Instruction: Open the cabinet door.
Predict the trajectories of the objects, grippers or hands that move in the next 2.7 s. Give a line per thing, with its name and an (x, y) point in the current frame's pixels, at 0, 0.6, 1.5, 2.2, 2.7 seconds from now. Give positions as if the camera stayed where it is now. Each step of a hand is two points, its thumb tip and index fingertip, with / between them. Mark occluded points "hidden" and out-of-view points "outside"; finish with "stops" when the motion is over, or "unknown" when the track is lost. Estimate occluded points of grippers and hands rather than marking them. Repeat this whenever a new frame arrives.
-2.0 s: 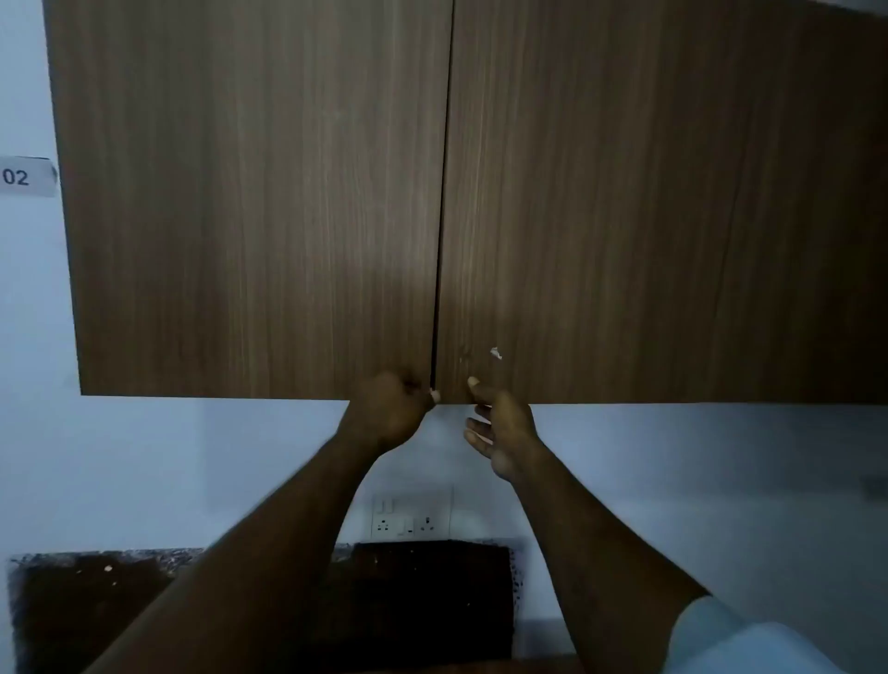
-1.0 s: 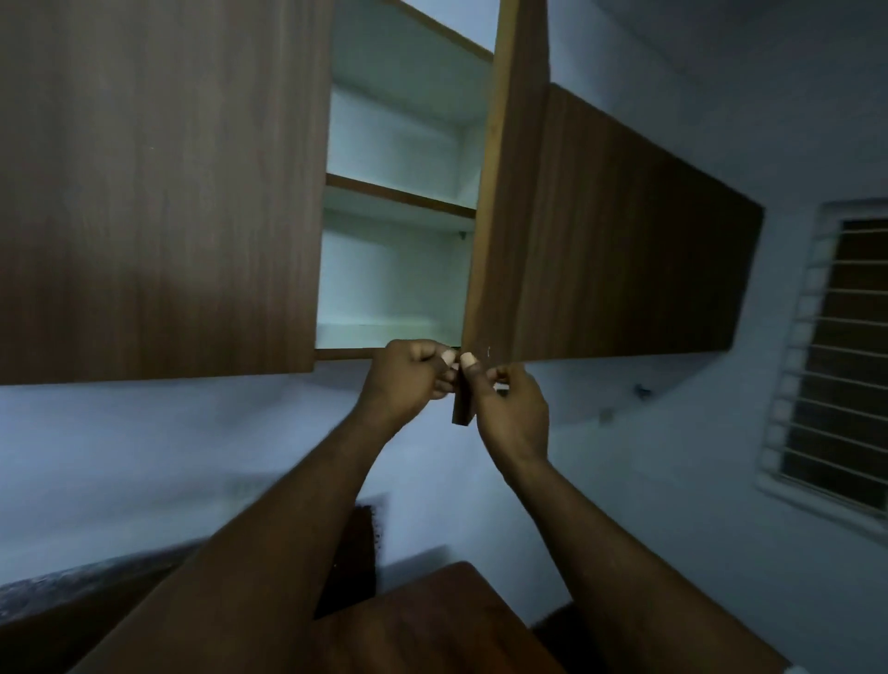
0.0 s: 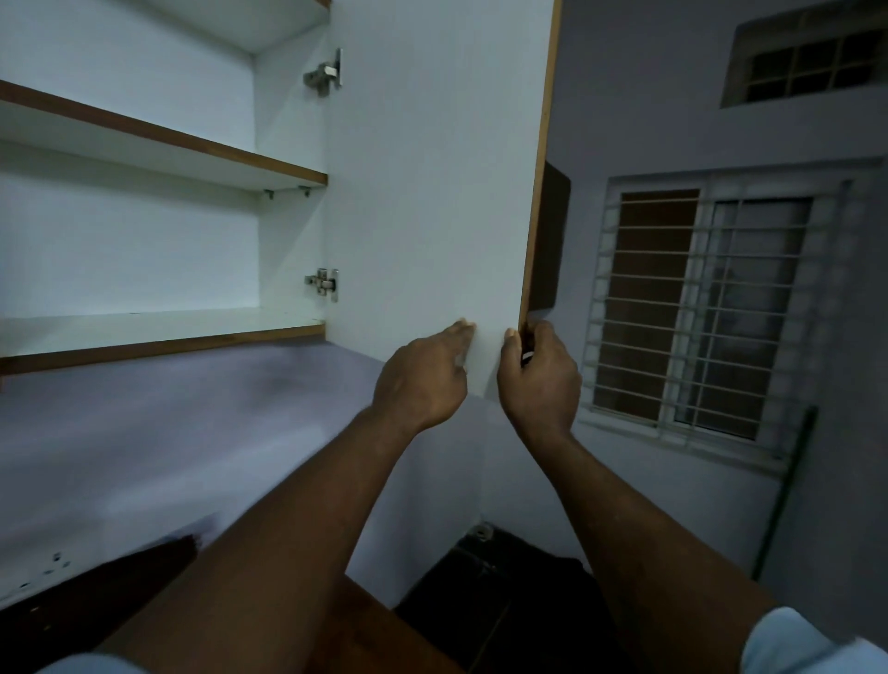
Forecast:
wooden cabinet door: (433, 174) (456, 208) (365, 232) stops
left hand: (460, 362)/(468, 316) (495, 390)/(499, 327) (27, 388)/(23, 374) (16, 389)/outside outside
right hand: (518, 332)/(520, 335) (541, 340)/(550, 332) (157, 390)/(166, 378) (52, 320)/(21, 338) outside

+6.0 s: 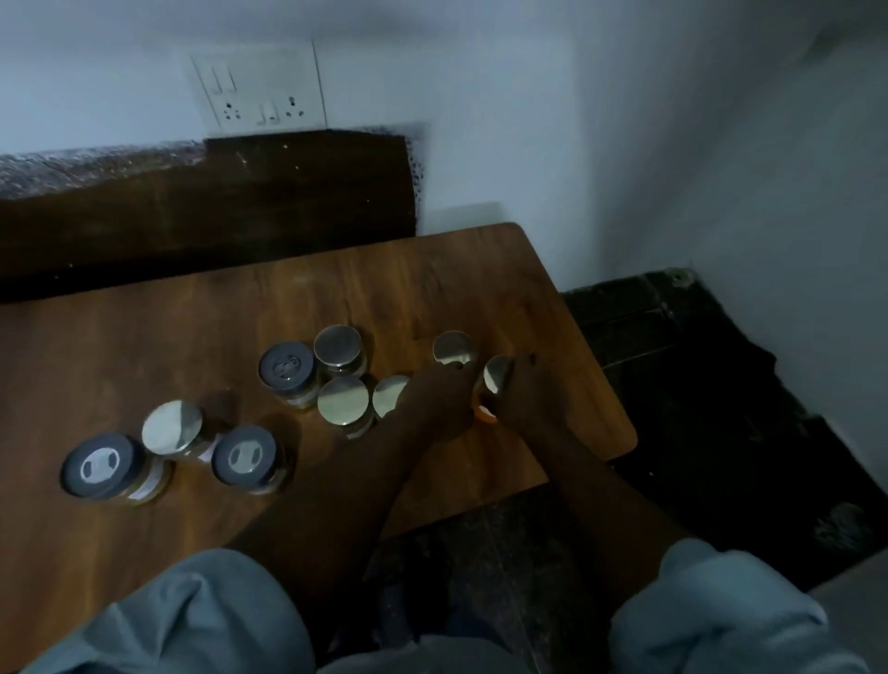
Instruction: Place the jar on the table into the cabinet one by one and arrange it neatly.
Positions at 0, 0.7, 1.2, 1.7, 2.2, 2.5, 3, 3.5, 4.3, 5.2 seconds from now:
silver-lidded jar of orange powder: (494, 389) (469, 42) outside outside outside outside stops
silver-lidded jar of dried leaves: (454, 354) (454, 354) (454, 354) (454, 354) (454, 354) (454, 354) (454, 354) (448, 345) (452, 310) outside
left hand: (470, 398)/(477, 361) (505, 17)/outside outside outside outside outside (454, 83)/(470, 63) (438, 346)/(436, 312) (438, 328)/(438, 296) outside
right hand: (477, 388)/(509, 357) (497, 76)/outside outside outside outside outside (460, 86)/(462, 70) (433, 347)/(448, 317) (444, 312)/(462, 272) outside

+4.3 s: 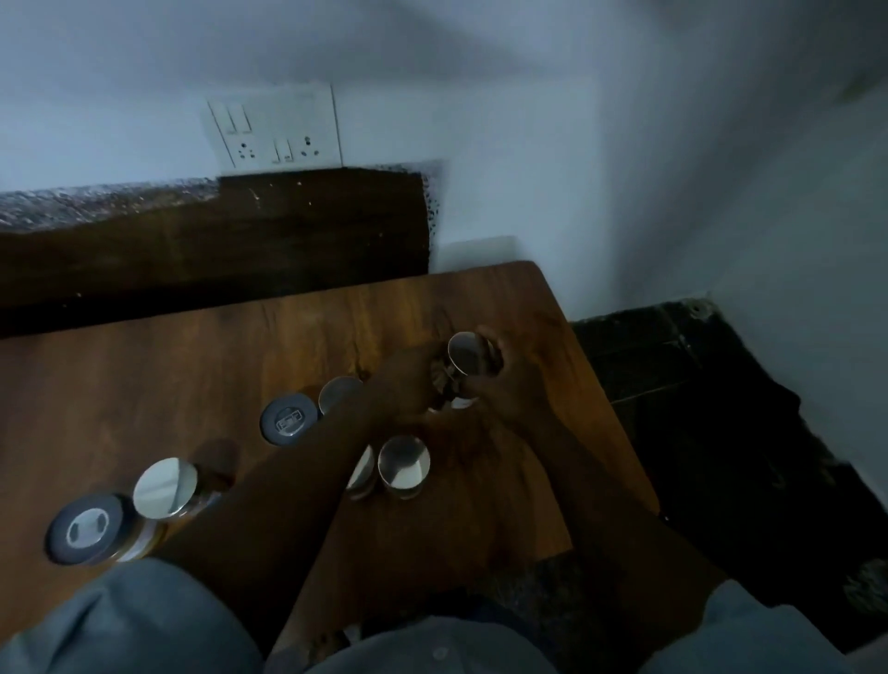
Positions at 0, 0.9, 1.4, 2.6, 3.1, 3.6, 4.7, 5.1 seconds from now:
silver-lidded jar of dried leaves: (466, 368) outside outside outside stops
silver-lidded jar of green cardamom: (404, 467) (404, 467) (404, 467) (404, 467) (404, 467) (403, 468) (406, 203) outside
left hand: (451, 392)/(452, 355) outside outside outside (390, 206)/(401, 211) (401, 472)/(400, 404) (433, 200)/(379, 162) outside
right hand: (458, 377)/(478, 331) outside outside outside (412, 202)/(406, 192) (397, 442)/(402, 413) (403, 251)/(445, 178) outside

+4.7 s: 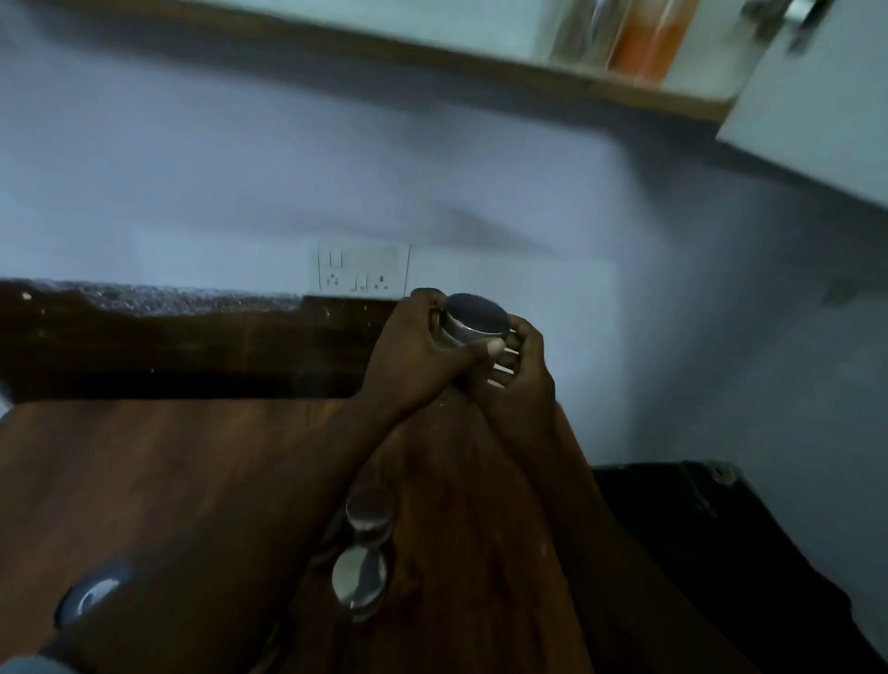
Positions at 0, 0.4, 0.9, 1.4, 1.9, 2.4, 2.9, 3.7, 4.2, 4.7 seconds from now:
silver-lidded jar of green cardamom: (472, 341) (535, 77) outside outside stops
silver-lidded jar of brown spice: (359, 582) (359, 582) (359, 582) (359, 582) (359, 582) (359, 582) (359, 582) (367, 578) (370, 532) (395, 276)
left hand: (498, 344)/(458, 310) (506, 107)/(499, 24) outside (530, 23)/outside (518, 45)/outside (498, 27)/(504, 30) (424, 306)/(440, 295) (377, 601)/(373, 528) (393, 532)/(372, 474) (392, 287)/(384, 229)
right hand: (464, 375)/(502, 327) (530, 116)/(579, 76) outside outside outside (521, 30)/(517, 45) (438, 314)/(431, 312) (367, 586)/(371, 552) (365, 568)/(388, 504) (406, 300)/(435, 248)

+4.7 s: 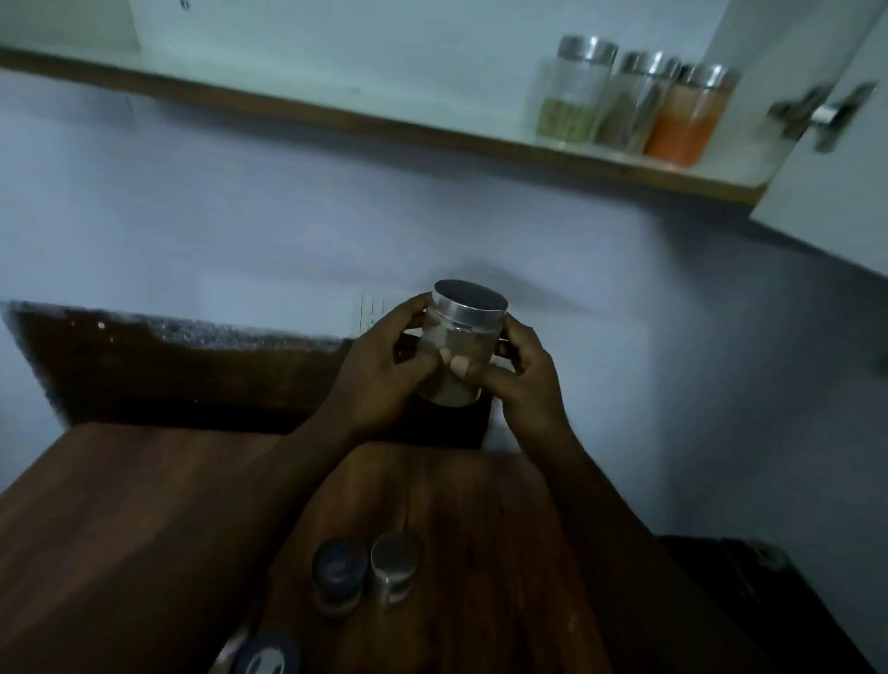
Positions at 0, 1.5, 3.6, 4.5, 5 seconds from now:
silver-lidded jar of brown spice: (459, 343) (524, 54) hidden hidden (528, 64)
nearly empty silver-lidded jar: (394, 566) hidden (392, 559) (420, 491) (443, 342)
left hand: (443, 346)/(438, 293) (514, 128)/(499, 83) (398, 577)/(394, 522) (450, 492)/(415, 450) (418, 357)/(423, 335)
right hand: (456, 359)/(482, 312) (509, 103)/(520, 110) (394, 551)/(401, 534) unknown

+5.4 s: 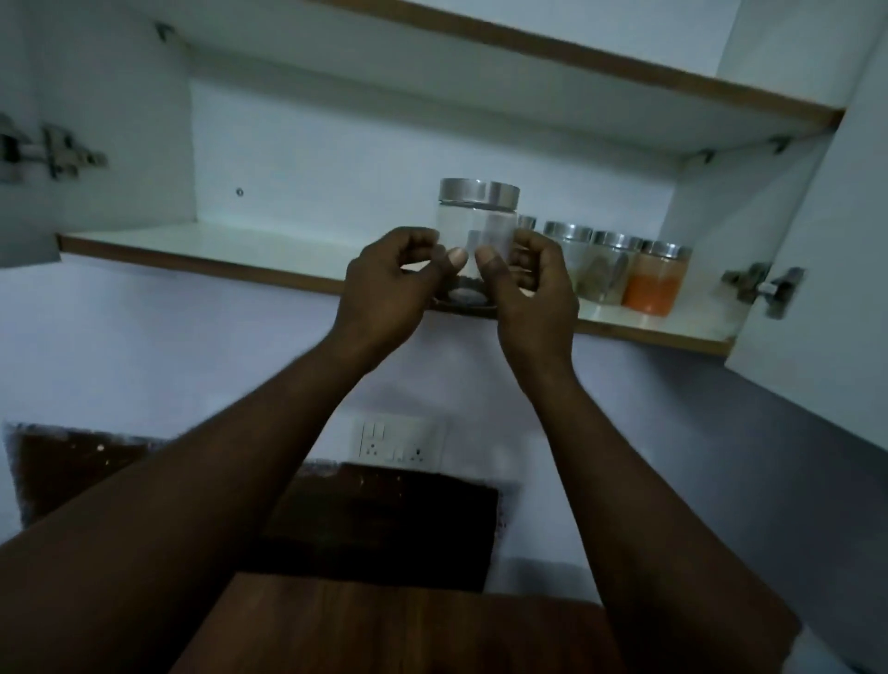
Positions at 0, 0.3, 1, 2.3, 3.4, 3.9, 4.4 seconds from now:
nearly empty silver-lidded jar: (473, 243) (456, 222) (450, 237) hidden hidden (465, 229) (465, 229)
grey-lidded jar of dark spice: outside outside outside outside hidden (334, 426) (388, 202)
left hand: (461, 250)/(436, 241) (458, 231)/(441, 222) (447, 268)/(419, 222) outside unknown
right hand: (485, 250)/(510, 241) (461, 215)/(482, 226) (438, 261)/(468, 237) outside unknown

